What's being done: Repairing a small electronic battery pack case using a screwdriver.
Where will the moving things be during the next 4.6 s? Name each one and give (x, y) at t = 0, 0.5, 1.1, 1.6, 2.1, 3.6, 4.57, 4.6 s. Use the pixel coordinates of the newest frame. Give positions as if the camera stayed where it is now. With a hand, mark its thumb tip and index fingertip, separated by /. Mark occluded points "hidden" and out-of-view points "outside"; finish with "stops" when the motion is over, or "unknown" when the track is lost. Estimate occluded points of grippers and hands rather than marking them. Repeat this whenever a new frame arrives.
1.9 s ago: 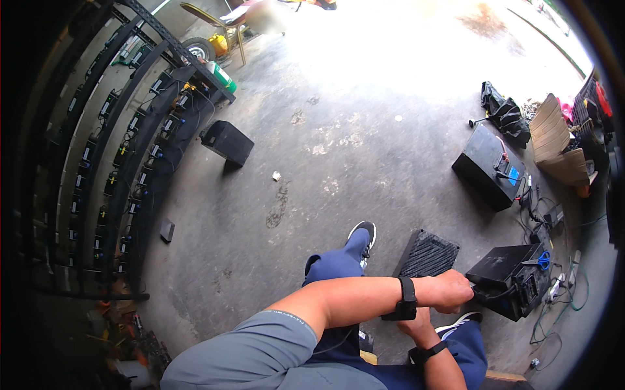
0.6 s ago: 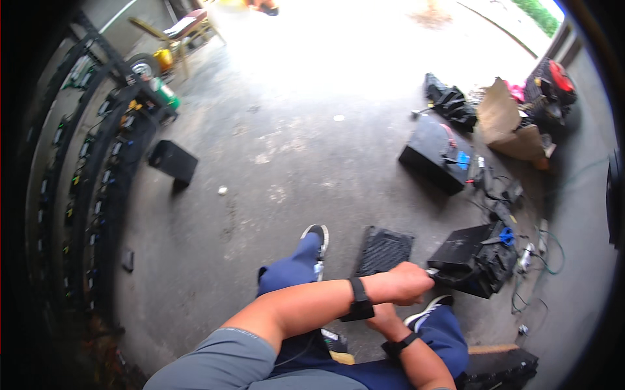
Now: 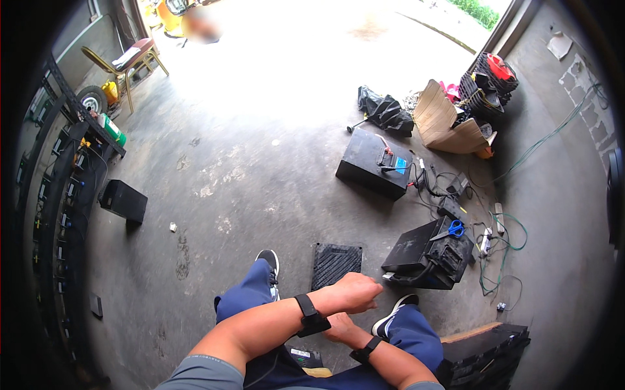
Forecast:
left hand: (372, 308)/(370, 294) (369, 309)/(367, 295) (366, 307)/(364, 295) (366, 306)/(364, 294) (364, 305)/(363, 294) (366, 306)/(365, 294) (370, 294)/(369, 280) (370, 294)/(369, 280)
right hand: (315, 321)/(314, 316) (314, 320)/(310, 311) (313, 321)/(309, 310) (310, 318)/(305, 308) (313, 319)/(313, 316) (314, 316)/(308, 305) (332, 317)/(326, 301) (330, 316)/(325, 300)

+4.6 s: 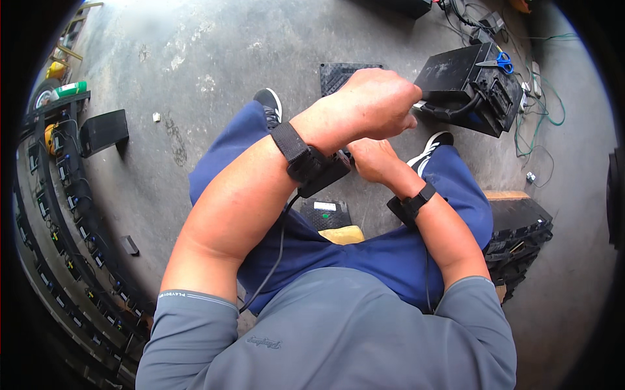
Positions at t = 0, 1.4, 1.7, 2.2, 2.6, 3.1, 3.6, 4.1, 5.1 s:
left hand: (408, 123)/(404, 104) (406, 117)/(404, 98) (406, 119)/(404, 100) (405, 118)/(405, 99) (405, 119)/(404, 98) (402, 116)/(401, 96) (401, 115)/(401, 96) (395, 104)/(393, 85) (330, 165)/(328, 152)
right hand: (355, 154)/(345, 134) (344, 162)/(347, 160) (343, 163)/(347, 162) (337, 162)/(342, 160) (339, 166)/(341, 162) (338, 165)/(341, 158) (338, 158)/(340, 154) (368, 150)/(374, 145) (428, 95)/(431, 81)

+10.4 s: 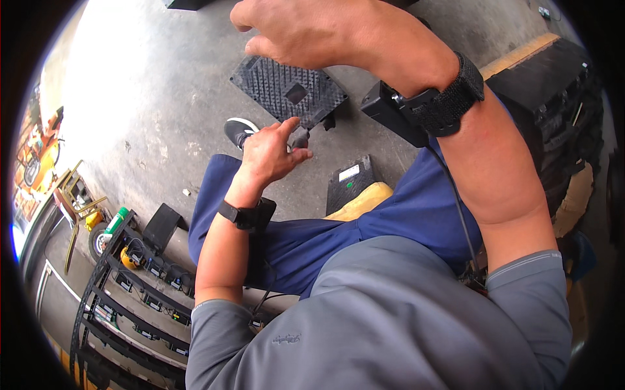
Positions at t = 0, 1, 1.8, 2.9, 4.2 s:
left hand: (306, 152)/(295, 119) (305, 153)/(300, 137) (310, 153)/(298, 145) (305, 159)/(299, 138) (312, 151)/(294, 128)

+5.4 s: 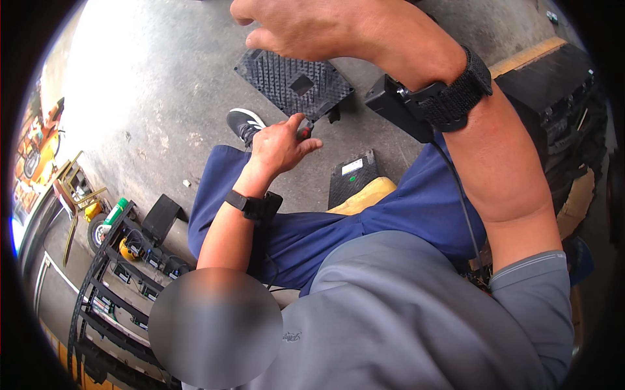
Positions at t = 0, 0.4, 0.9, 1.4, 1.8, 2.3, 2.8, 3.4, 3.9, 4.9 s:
screwdriver with black and red handle: (305, 130) (305, 130) (306, 132) (308, 133) (304, 130) (210, 94) (205, 85) (207, 85) (218, 76) (217, 75)
left hand: (311, 148)/(301, 118) (314, 146)/(304, 116) (313, 142)/(307, 118) (310, 146)/(304, 120) (301, 143)/(296, 132) (206, 110)/(201, 93) (198, 95)/(194, 84) (201, 98)/(195, 85) (210, 76)/(199, 80) (216, 78)/(201, 74)
right hand: (263, 30)/(269, 23) (264, 30)/(267, 23) (268, 28)/(270, 24) (265, 27)/(268, 23) (265, 26)/(272, 18) (263, 25)/(275, 11) (266, 21)/(270, 12) (266, 26)/(264, 10) (260, 27)/(260, 10) (265, 27)/(276, 12)

